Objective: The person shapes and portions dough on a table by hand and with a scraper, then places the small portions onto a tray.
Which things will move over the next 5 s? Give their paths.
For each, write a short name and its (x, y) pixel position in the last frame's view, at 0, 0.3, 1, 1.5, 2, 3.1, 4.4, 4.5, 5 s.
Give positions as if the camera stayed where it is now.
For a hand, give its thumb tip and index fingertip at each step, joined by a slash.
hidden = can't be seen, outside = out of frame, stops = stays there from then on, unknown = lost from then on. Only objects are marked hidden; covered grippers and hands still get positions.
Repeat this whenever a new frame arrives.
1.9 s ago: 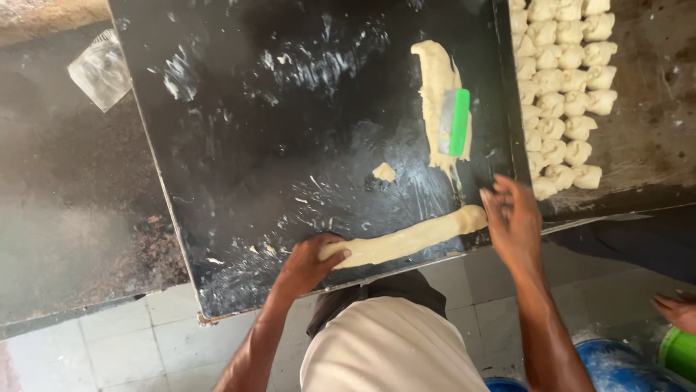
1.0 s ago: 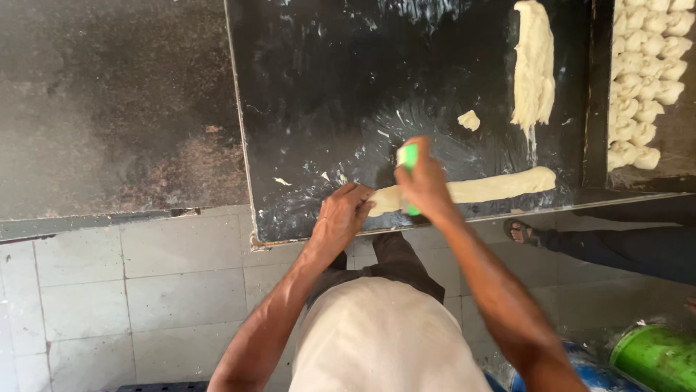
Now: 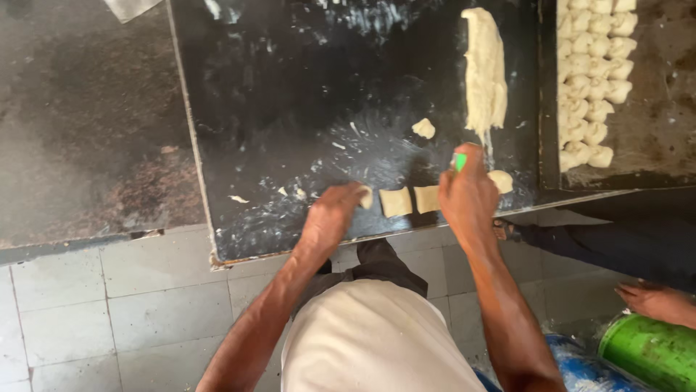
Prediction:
green-handled dough scraper: (460, 162) (495, 141) (448, 50) stops
small dough portion: (364, 197) (315, 176) (353, 181) (334, 133) (367, 123) (378, 161) (594, 83) stops
small dough portion: hidden (459, 175) (459, 175) (459, 175) (459, 175) (459, 175) (435, 163) (432, 164) (349, 82)
small dough portion: hidden hidden (477, 162) (477, 162) (477, 162) (477, 162) (477, 162) (477, 162) (357, 114)
left hand: (351, 203)/(364, 188) (325, 184)/(314, 168) (358, 185)/(355, 176) (337, 138)/(336, 129) (370, 125)/(362, 115) (382, 167)/(382, 151) (439, 184)/(449, 168) (425, 182)/(440, 165) (351, 92)/(344, 77)
right hand: (438, 172)/(452, 150) (475, 148)/(492, 126) (511, 57)/(517, 24) (436, 131)/(439, 120) (402, 178)/(387, 166) (407, 207)/(400, 189) (488, 166)/(493, 158) (475, 183)/(476, 176) (365, 123)/(365, 110)

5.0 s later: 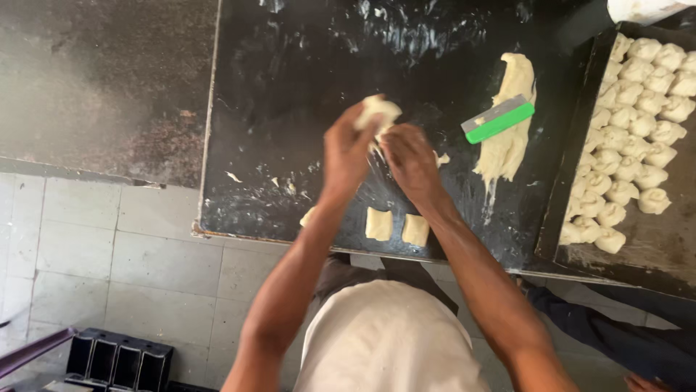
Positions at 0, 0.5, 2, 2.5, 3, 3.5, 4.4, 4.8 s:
small dough portion: (415, 230) (415, 230) (415, 230) (415, 230) (421, 208) (339, 182) (398, 213) (430, 191)
small dough portion: (376, 112) (395, 151) (485, 191) (624, 182) (660, 181) hidden hidden hidden
small dough portion: (380, 142) (365, 130) stops
dough scrap: (442, 159) (442, 159) (442, 159) (442, 159) (442, 159) (377, 176) hidden hidden
left hand: (377, 121)/(377, 103) (397, 156)/(397, 141) (470, 188)/(478, 188) (496, 152)/(516, 144) (416, 231)/(431, 218) (341, 186)/(334, 162) (399, 230)/(412, 198) (422, 203)/(427, 181)
right hand: (385, 153)/(387, 141) (446, 213)/(442, 191) (479, 218)/(482, 193) (632, 179)/(634, 172) (653, 189)/(675, 179) (378, 176)/(378, 171) (414, 223)/(413, 205) (470, 238)/(465, 199)

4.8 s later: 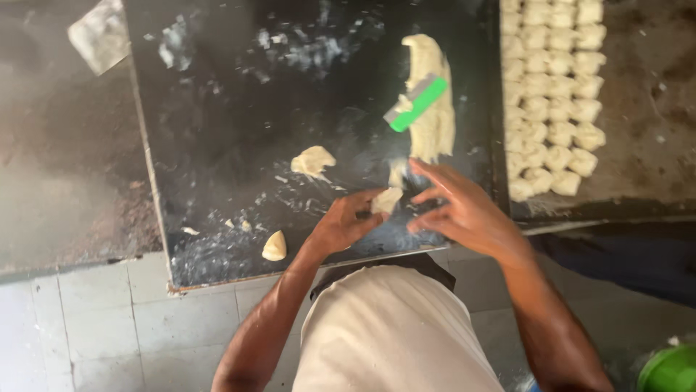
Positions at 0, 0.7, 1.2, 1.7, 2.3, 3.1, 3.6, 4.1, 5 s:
small dough portion: (336, 225) (336, 225) (322, 238) (298, 148) (372, 209) (366, 221) (385, 187) (568, 76) hidden
small dough portion: (386, 200) (569, 198) (563, 168) stops
left hand: (382, 213)/(383, 191) (438, 172)/(455, 151) (330, 247)/(333, 232) (301, 155)/(291, 141) (368, 216)/(374, 196) (366, 226)/(370, 207) (390, 191)/(402, 186) (432, 120)/(438, 89) (275, 241)/(259, 232)
right hand: (420, 239)/(407, 203) (593, 202)/(595, 197) (604, 135)/(596, 124) (319, 166)/(315, 161) (380, 219)/(382, 204) (380, 235)/(377, 230) (399, 201)/(393, 176) (583, 78)/(570, 73) (412, 135)/(393, 125)

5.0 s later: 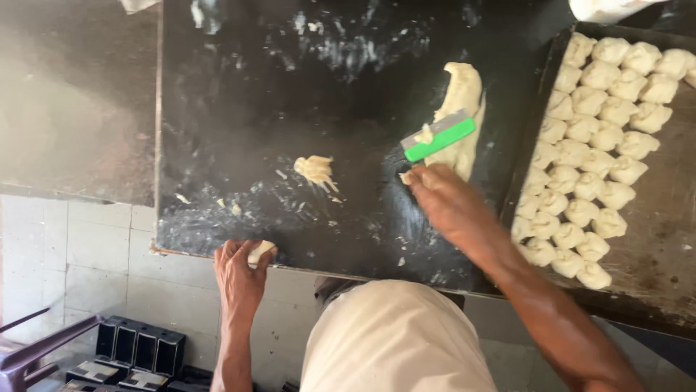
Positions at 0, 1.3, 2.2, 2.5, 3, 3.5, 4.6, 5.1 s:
green-handled dough scraper: (438, 136) (438, 136) (438, 136) (438, 136) (424, 132) (377, 113) (377, 136) (377, 136)
thick ragged dough strip: (458, 122) (458, 122) (458, 122) (458, 122) (458, 122) (458, 122) (352, 257) (353, 252)
triangular dough piece: (260, 254) (315, 261) (382, 261) (422, 237) outside outside hidden hidden
left hand: (269, 250)/(256, 235) (327, 259)/(346, 244) (376, 256)/(385, 235) (411, 233)/(431, 231) (433, 143)/(425, 104) (393, 83)/(389, 53) (319, 263)/(310, 219) (383, 273)/(389, 242)
right hand: (441, 186)/(425, 169) (330, 280)/(323, 259) (381, 270)/(378, 253) (420, 261)/(422, 238) outside (664, 80)/outside (410, 291)/(430, 245) (426, 282)/(443, 252)

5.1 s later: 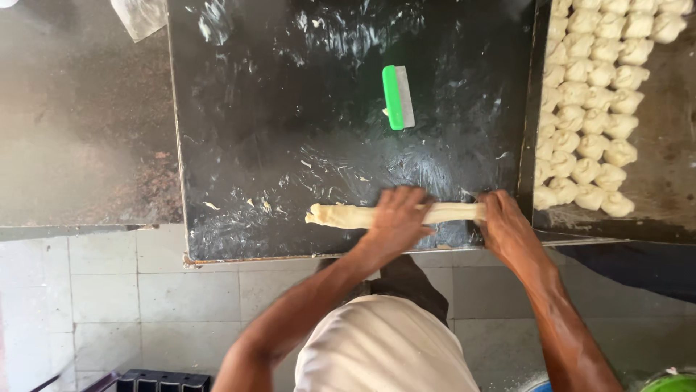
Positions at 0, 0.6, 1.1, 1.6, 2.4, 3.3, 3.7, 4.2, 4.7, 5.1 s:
green-handled dough scraper: (398, 97) (398, 97) (398, 97) (398, 97) (272, 191) (444, 185) (497, 181) (449, 106) stops
thick ragged dough strip: (394, 215) (387, 212) (360, 224) (354, 232) (354, 232) hidden hidden hidden hidden hidden
small dough portion: hidden hidden hidden hidden hidden (292, 227) (288, 227) (317, 217) (373, 93) (395, 127)
ragged dough scrap: hidden hidden hidden hidden hidden (488, 215) (485, 205) (482, 192) (440, 163) (403, 138)
left hand: (426, 230)/(427, 197) (327, 237)/(318, 206) (271, 238)/(281, 217) (260, 253)/(228, 218) (247, 232)/(231, 208) (287, 226)/(292, 213) (305, 228)/(295, 207) (322, 225)/(324, 203) (378, 102)/(375, 83) (400, 136)/(399, 123)
right hand: (472, 226)/(482, 194) (356, 254)/(384, 198) (281, 286)/(307, 219) (346, 161)/(352, 130) (270, 200)/(267, 178) (428, 190)/(442, 172) (479, 185)/(499, 165) (480, 200)/(486, 186) (380, 139)/(375, 128) (460, 177)/(445, 158)

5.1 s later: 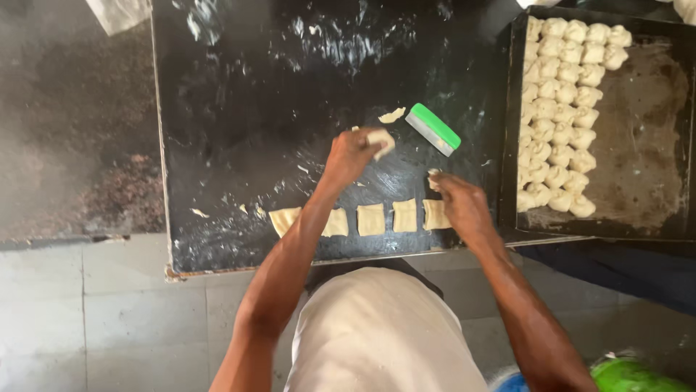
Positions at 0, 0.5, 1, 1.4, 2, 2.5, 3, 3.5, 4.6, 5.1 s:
small dough portion: (380, 142) (369, 201) (376, 206) (422, 180) (636, 87) (612, 82) (591, 78) stops
small dough portion: (405, 216) (405, 216) (405, 216) (405, 216) (405, 216) (405, 216) (371, 185) (285, 211) (378, 223) (423, 179)
ragged dough scrap: (390, 154) (351, 125) (351, 125) (351, 125) (351, 125) (351, 125) (351, 125) hidden hidden hidden
left hand: (384, 150)/(382, 138) (375, 202)/(386, 195) (372, 220)/(379, 195) (414, 189)/(414, 173) (456, 116)/(469, 105) (347, 169)/(352, 154) (357, 190)/(359, 180) (287, 213)/(282, 202) (380, 232)/(383, 209) (417, 187)/(420, 175)
right hand: (440, 191)/(427, 173) (378, 213)/(383, 197) (390, 213)/(386, 200) (427, 183)/(430, 162) (646, 92)/(629, 88) (561, 84)/(589, 54) (400, 160)/(399, 138) (335, 161)/(332, 153) (391, 229)/(389, 217) (428, 198)/(428, 177)

